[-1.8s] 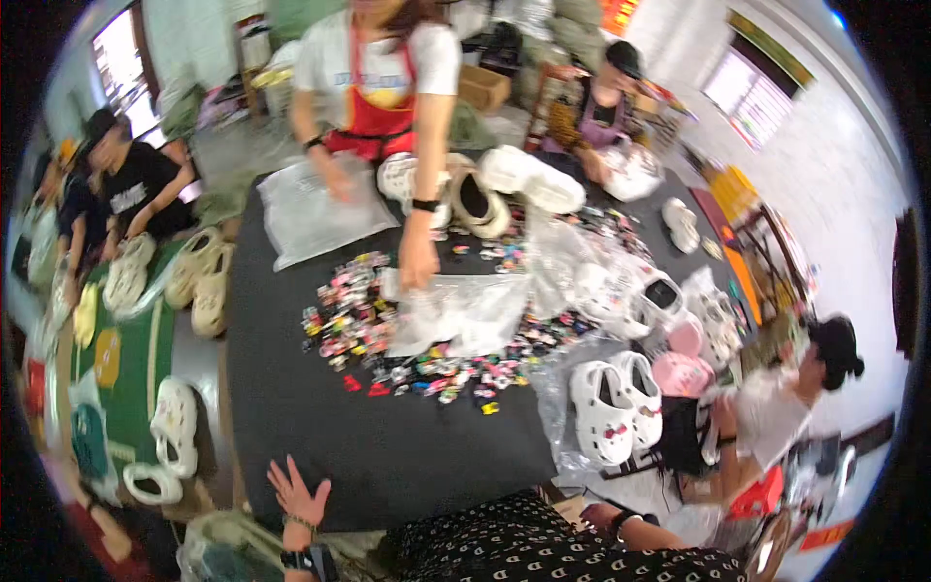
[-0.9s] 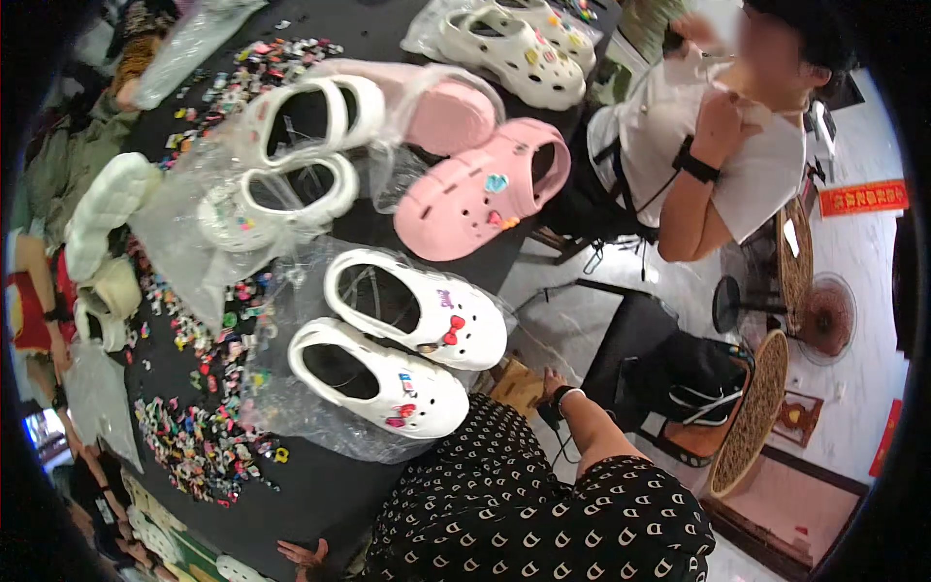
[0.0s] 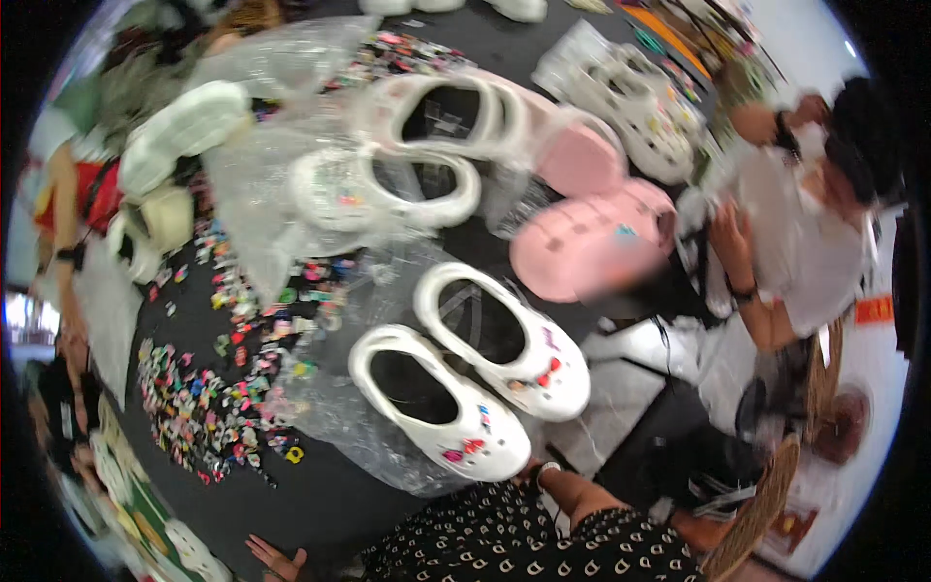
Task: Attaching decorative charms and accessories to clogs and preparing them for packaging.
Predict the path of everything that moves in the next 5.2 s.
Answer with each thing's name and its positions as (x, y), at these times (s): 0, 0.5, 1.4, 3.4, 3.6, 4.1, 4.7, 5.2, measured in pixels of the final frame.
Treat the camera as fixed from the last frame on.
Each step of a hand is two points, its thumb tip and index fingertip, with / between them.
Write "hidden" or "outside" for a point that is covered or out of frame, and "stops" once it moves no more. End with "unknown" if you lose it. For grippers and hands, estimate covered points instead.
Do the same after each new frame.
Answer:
white clog with red bow charm: (505, 342) (505, 342) (505, 342) (297, 474) (269, 486) (254, 471) (242, 489) (242, 485)
white clog with heart charm: (439, 404) (439, 404) (439, 404) (309, 520) (295, 531) (284, 515) (298, 533) (292, 557)
clear plastic bag: (371, 371) (371, 371) (371, 371) (199, 527) (167, 546) (195, 575) (196, 581) hidden
right hand: (510, 470)/(513, 457) (470, 401)/(463, 390) (547, 377)/(543, 368) (355, 525)/(316, 504) (326, 535)/(296, 519) (299, 515)/(285, 506) (277, 524)/(277, 520) (267, 476)/(232, 478)

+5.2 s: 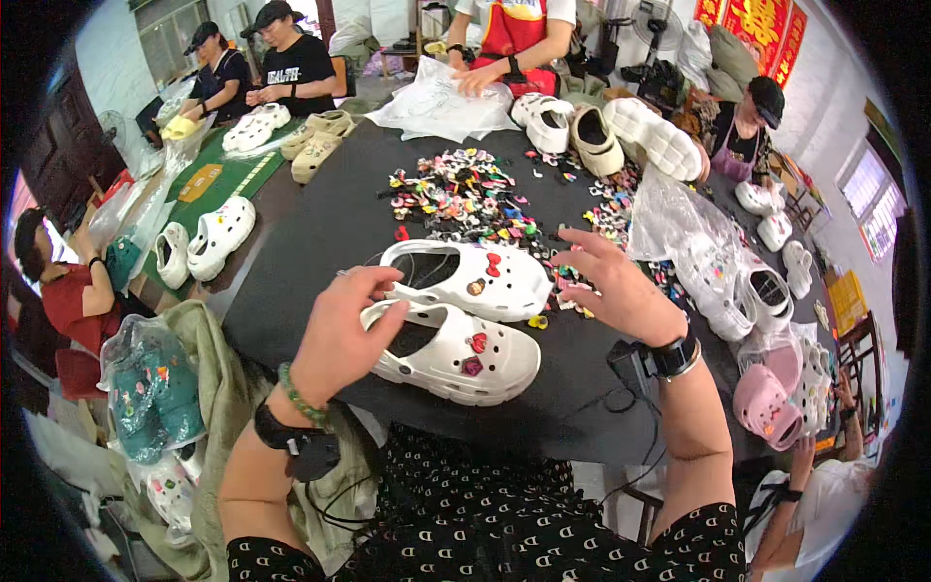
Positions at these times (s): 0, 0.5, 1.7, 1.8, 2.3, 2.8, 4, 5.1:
yellow shoe charm: hidden hidden hidden hidden hidden (575, 287) (519, 267) (495, 272)
left hand: (397, 305)/(393, 275) (462, 307)/(443, 274) (467, 265)/(471, 272) (477, 267)/(478, 273) (490, 280)/(486, 278) (472, 282)/(472, 280) (481, 281)/(484, 281) (481, 293)/(490, 273)
right hand: (569, 299)/(559, 264) (551, 383)/(547, 358) (538, 380)/(545, 358) (553, 367)/(560, 349) (581, 337)/(587, 321) (573, 310)/(577, 291) (526, 275)/(525, 264) (505, 281)/(502, 269)

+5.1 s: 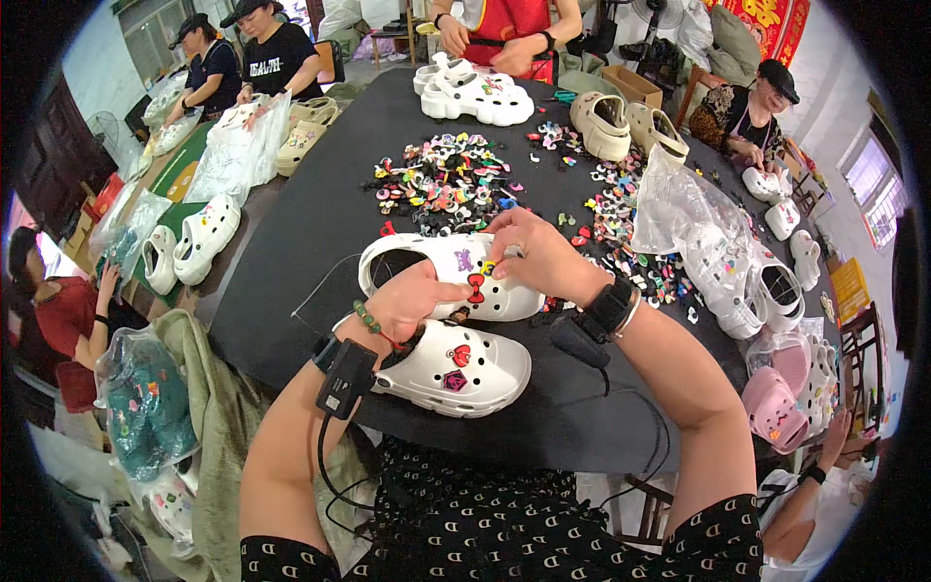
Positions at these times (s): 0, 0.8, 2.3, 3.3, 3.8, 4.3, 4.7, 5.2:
white clog with red bow charm: (455, 276) (442, 268) (396, 253) stops
white clog with heart charm: (451, 368) (451, 368) (444, 365) (436, 370) (433, 372) (435, 372) (432, 368) (436, 362)
yellow shoe charm: (487, 268) (465, 250) hidden hidden hidden hidden hidden hidden
rainbow shoe charm: hidden hidden (582, 288) (506, 310) (466, 345) (469, 343) (470, 329) (483, 327)
left hand: (472, 291)/(483, 267) (449, 272)/(449, 263) (454, 331)/(437, 346) (446, 348)/(455, 348) (452, 352)/(463, 352) (461, 352)/(465, 362) (471, 351)/(462, 358) (475, 331)/(453, 347)
right hand: (500, 276)/(496, 263) (516, 258)/(522, 209) (594, 313)/(592, 298) (516, 316)/(511, 304) (474, 354)/(469, 342) (471, 349)/(471, 313) (472, 343)/(472, 313) (483, 337)/(479, 329)

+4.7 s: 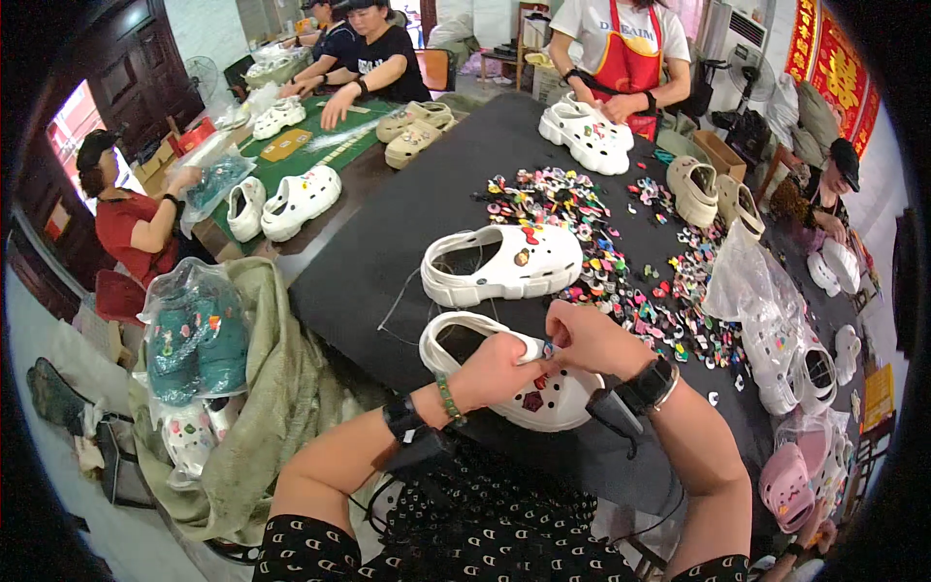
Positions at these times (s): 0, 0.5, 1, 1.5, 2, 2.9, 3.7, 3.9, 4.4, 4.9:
white clog with red bow charm: (503, 263) (503, 263) (503, 263) (503, 263) (503, 263) (510, 240) (322, 130) (308, 185) stops
white clog with heart charm: (512, 374) (513, 367) (505, 370) (499, 368) (471, 303) (474, 310) (337, 183) (317, 178) stops
rainbow shoe charm: (550, 349) (561, 350) (547, 352) (511, 272) (511, 272) (511, 272) hidden hidden hidden hidden
left hand: (553, 367)/(540, 373) (559, 349)/(532, 361) (561, 360)/(517, 364) (545, 375)/(512, 361) (485, 324)/(467, 314) (441, 295)/(440, 270) (299, 165)/(285, 157) (333, 214)/(324, 191) (453, 353)/(444, 315) (459, 348)/(446, 317)
right hand: (552, 361)/(558, 334) (563, 358)/(560, 350) (549, 361)/(557, 347) (571, 368)/(572, 351) (619, 440)/(626, 423) (612, 439)/(621, 432) (615, 440)/(623, 436) (609, 439)/(617, 432) (689, 417)/(696, 406) (818, 462)/(819, 460)

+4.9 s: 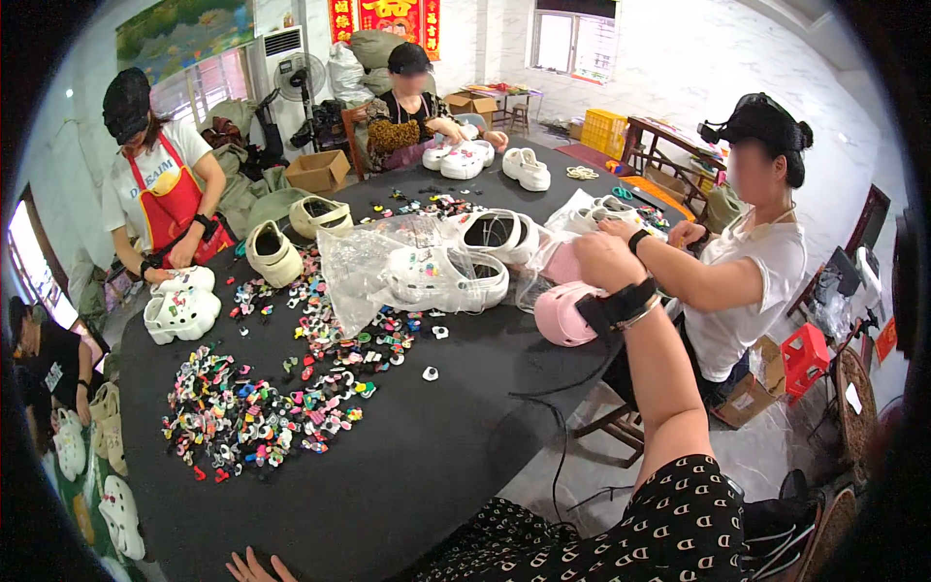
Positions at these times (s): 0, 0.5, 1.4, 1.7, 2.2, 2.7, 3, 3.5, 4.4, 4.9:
teal clog with orange charm: hidden hidden hidden hidden hidden (189, 566) (239, 527) (235, 509) (238, 513) (247, 503)
teal clog with green charm: hidden hidden hidden hidden hidden outside outside (281, 565) (289, 565) (301, 552)
clear plastic shoe bag: hidden hidden hidden hidden hidden outside (235, 570) (255, 547) (262, 541) (264, 539)
right hand: (586, 264)/(585, 261) (631, 316)/(616, 283) (474, 362)/(465, 329) (417, 436)/(392, 415) (427, 462)/(397, 446) (429, 461)/(399, 445) (386, 532)/(363, 507) (334, 532)/(340, 523) (318, 506)/(334, 499) (314, 484)/(325, 482)

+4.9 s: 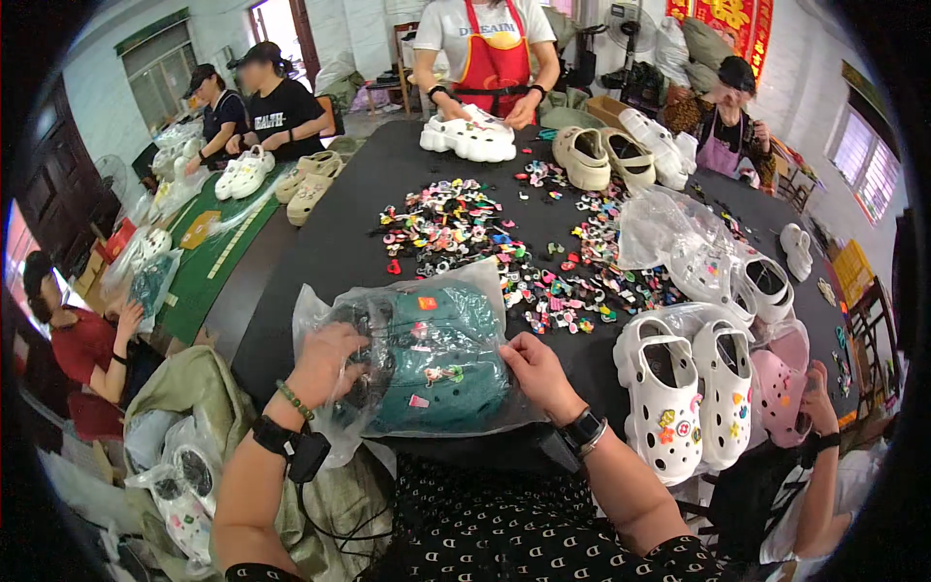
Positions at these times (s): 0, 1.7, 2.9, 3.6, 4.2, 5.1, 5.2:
teal clog with orange charm: (415, 319) (351, 303) (401, 312) stops
teal clog with green charm: (429, 390) (389, 365) (445, 383) (440, 382) (403, 395) (411, 382) (412, 381)
clear plastic shoe bag: (415, 356) (657, 271) (229, 231) (222, 272) (222, 272) hidden hidden
left hand: (359, 374)/(364, 341) (318, 371)/(313, 353) (234, 242)/(219, 238) (366, 354)/(361, 344) (395, 368)/(407, 369) (416, 364)/(420, 360) (414, 362)/(419, 359)
right hand: (500, 350)/(505, 355) (639, 304)/(658, 281) (530, 405)/(512, 378) (502, 420)/(491, 373) (474, 451)/(447, 407) (541, 334)/(544, 315) (538, 329)/(542, 311)

